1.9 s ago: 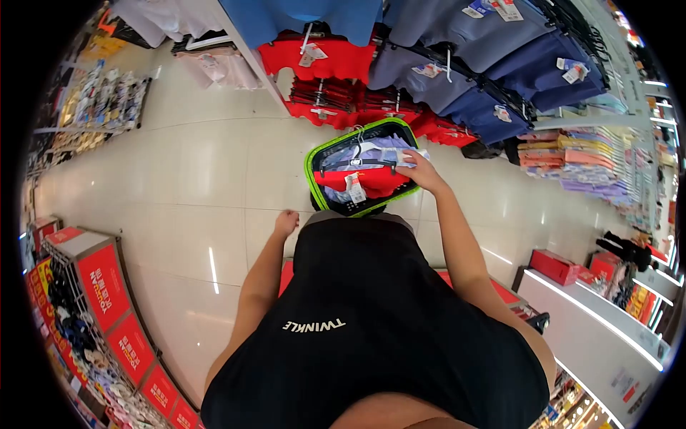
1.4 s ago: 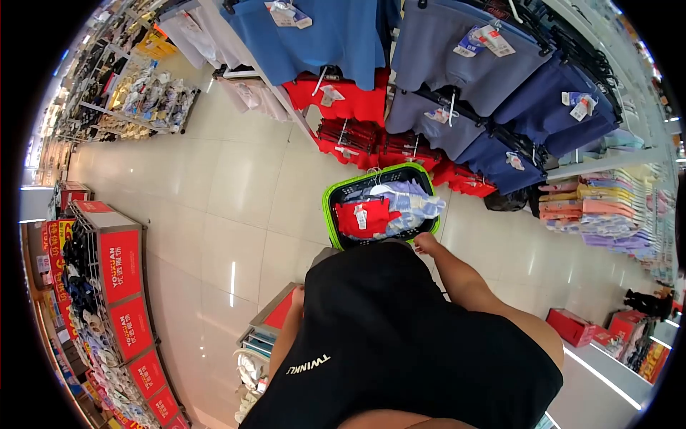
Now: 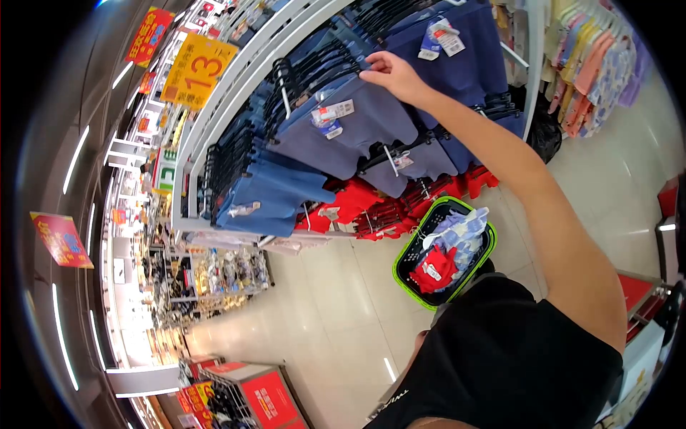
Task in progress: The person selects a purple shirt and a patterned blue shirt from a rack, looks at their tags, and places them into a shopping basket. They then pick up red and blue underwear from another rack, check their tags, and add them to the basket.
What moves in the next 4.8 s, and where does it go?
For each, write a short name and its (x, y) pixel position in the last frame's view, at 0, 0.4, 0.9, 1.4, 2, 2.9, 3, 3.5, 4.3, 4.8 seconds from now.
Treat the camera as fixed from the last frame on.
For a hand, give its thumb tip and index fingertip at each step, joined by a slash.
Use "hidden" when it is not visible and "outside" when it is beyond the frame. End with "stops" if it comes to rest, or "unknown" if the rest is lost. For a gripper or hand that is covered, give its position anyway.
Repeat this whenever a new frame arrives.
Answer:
bright blue boxer briefs on hanger: (263, 204) (263, 204) (263, 204) (263, 204) (263, 204) (261, 211) (260, 211) (258, 211) (277, 252) (340, 276)
gray-blue boxer briefs on hanger: (343, 127) (342, 135) (348, 141) (346, 142) (351, 138) stops
left hand: (430, 330)/(430, 332) (434, 334)/(435, 336) (433, 335)/(434, 338) (426, 343)/(426, 345) (417, 341)/(417, 344) (380, 331)/(384, 332) (376, 328)/(381, 330) (368, 318)/(371, 319) (302, 297)/(309, 290) (269, 304)/(270, 288)
right hand: (363, 77)/(366, 65) (354, 96)/(355, 92) (364, 106)/(363, 106) (367, 110)/(366, 108) (368, 185)/(363, 180) (248, 191)/(247, 168) (248, 191)/(248, 171) (242, 201)/(247, 191) (259, 255)/(261, 245) (332, 257)/(332, 248)

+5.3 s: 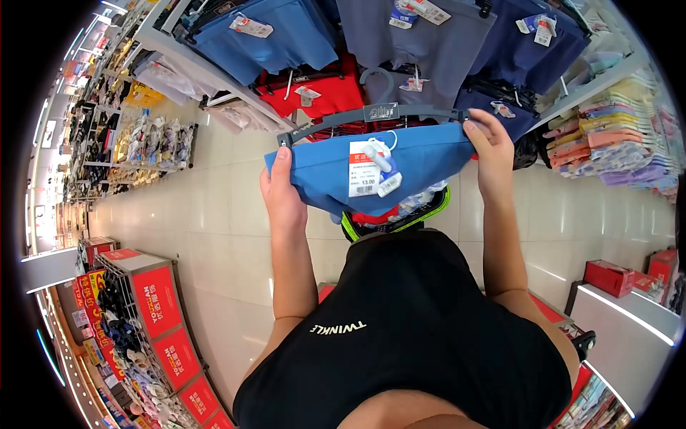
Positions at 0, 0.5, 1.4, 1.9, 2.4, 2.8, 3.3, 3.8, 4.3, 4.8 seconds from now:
bright blue boxer briefs on hanger: (370, 166) (395, 182) (374, 194) (335, 182) (308, 176) (315, 172) stops
left hand: (278, 150)/(292, 148) (328, 170)/(340, 166) (295, 192)/(310, 182) (253, 189)/(270, 178) (237, 189)/(255, 179) (250, 182)/(269, 175) (259, 175)/(274, 170) (248, 167)/(265, 162) (244, 167)/(261, 163) (241, 173)/(257, 167)
right hand: (471, 124)/(469, 115) (410, 191)/(412, 169) (375, 208)/(368, 199) (346, 199)/(335, 184) (303, 215)/(334, 147) (298, 198)/(332, 140) (332, 184)/(329, 142) (336, 169)/(329, 141) (334, 174)/(328, 140) (341, 180)/(328, 153)

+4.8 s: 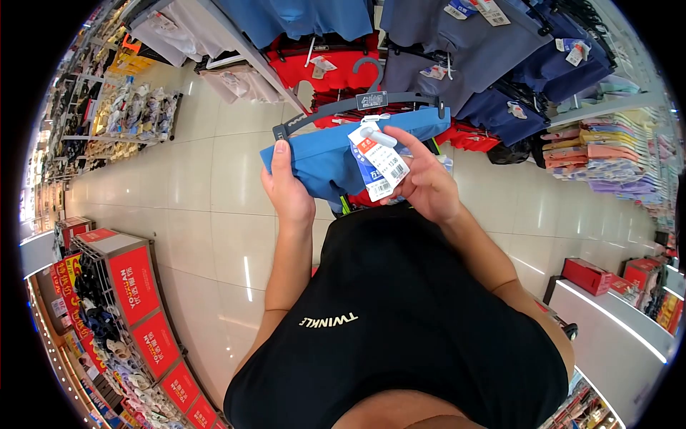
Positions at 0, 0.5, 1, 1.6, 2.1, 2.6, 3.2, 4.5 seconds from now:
bright blue boxer briefs on hanger: (352, 153) (360, 161) (361, 166) (358, 168) (350, 168) (389, 162) (393, 190) (393, 193)
left hand: (277, 144)/(296, 138) (286, 152)/(302, 146) (292, 156)/(306, 153) (289, 161)/(303, 156) (271, 161)/(289, 154) (311, 149)/(318, 147) (349, 189)/(349, 193) (341, 256)/(336, 258)
right hand: (412, 167)/(386, 133) (384, 181)/(378, 178) (383, 189)/(383, 187) (387, 182)/(379, 184) (468, 130)/(461, 119) (468, 133)/(464, 124) (436, 181)/(439, 176) (443, 227)/(442, 231)

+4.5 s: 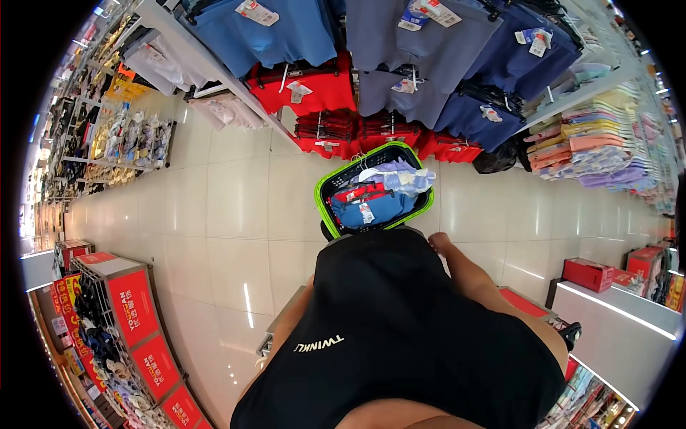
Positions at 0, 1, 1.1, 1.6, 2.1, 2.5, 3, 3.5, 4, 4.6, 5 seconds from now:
gray-blue boxer briefs on hanger: (418, 38) (424, 29) (425, 30) (413, 79) (387, 149) (371, 147) (369, 143) (371, 145) (381, 152) (423, 153) (417, 167)
left hand: (328, 273)/(323, 276) (345, 251)/(346, 253) (345, 250)/(345, 251) (311, 149)/(305, 139) (272, 116)/(292, 116) (278, 113)/(293, 119) (274, 114)/(291, 121) (279, 115)/(296, 121) (296, 117)/(312, 125) (344, 110)/(356, 119) (336, 141)/(348, 144)
right hand: (428, 239)/(427, 242) (490, 21)/(484, 17) (496, 20)/(487, 16) (518, 49)/(503, 45) (496, 101)/(481, 99) (477, 121)/(489, 106) (401, 142)/(405, 130) (384, 162)/(384, 157) (388, 167)/(382, 159) (449, 170)/(433, 169) (434, 176)/(419, 171)

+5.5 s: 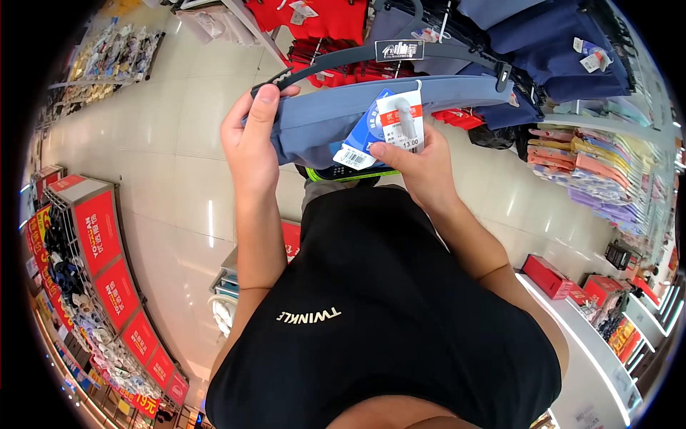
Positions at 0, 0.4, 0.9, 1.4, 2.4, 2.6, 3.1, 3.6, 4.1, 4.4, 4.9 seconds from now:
gray-blue boxer briefs on hanger: (375, 120) (322, 109) (309, 98) (315, 106) (395, 135) (409, 139) (426, 137) (411, 119) (365, 107) (354, 115) (362, 130)
left hand: (265, 86)/(284, 87) (176, 95)/(199, 92) (165, 80)/(184, 77) (174, 86)/(196, 85) (341, 76)/(350, 83) (363, 82)/(369, 89) (385, 84)/(391, 92) (363, 57)/(371, 66) (255, 57)/(274, 60) (280, 77)/(286, 85) (307, 116)/(306, 116)
right hand: (371, 148)/(377, 124) (298, 136)/(302, 103) (264, 118)/(259, 98) (255, 136)/(252, 116) (442, 167)/(416, 135) (457, 164)/(431, 136) (473, 156)/(448, 133) (477, 144)/(457, 127) (498, 94)/(503, 79) (425, 101)/(425, 100) (410, 132)/(411, 129)

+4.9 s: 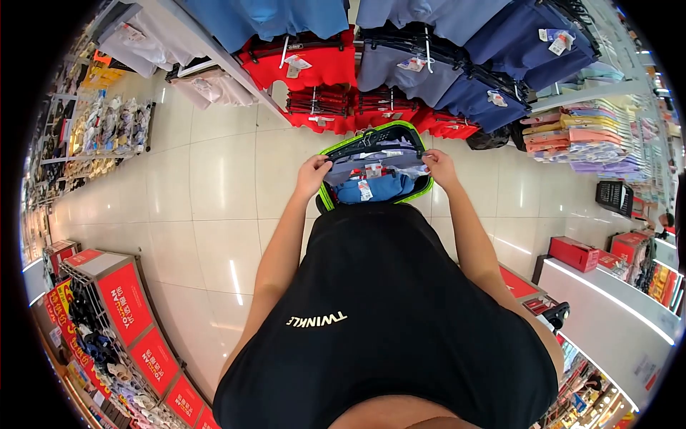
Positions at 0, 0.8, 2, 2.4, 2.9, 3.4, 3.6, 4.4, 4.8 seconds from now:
gray-blue boxer briefs on hanger: (375, 165) (374, 181) stops
navy boxer briefs on hanger: (533, 49) (533, 49) (533, 49) (533, 49) (533, 49) (533, 49) (533, 49) (531, 46) (542, 60)
left hand: (330, 164)/(327, 164) (311, 228)/(310, 230) (304, 227)/(306, 229) (347, 229)/(345, 231) (377, 225)/(373, 229) (383, 209)/(381, 213) (381, 217)/(379, 221) (384, 219)/(379, 222) (388, 217)/(384, 218)
right hand: (423, 158)/(424, 155) (412, 213)/(414, 214) (406, 189)/(406, 190) (435, 180)/(435, 182) (459, 186)/(457, 186) (553, 118)/(551, 117) (589, 89)/(592, 87) (597, 63)/(600, 59) (607, 79)/(603, 72)

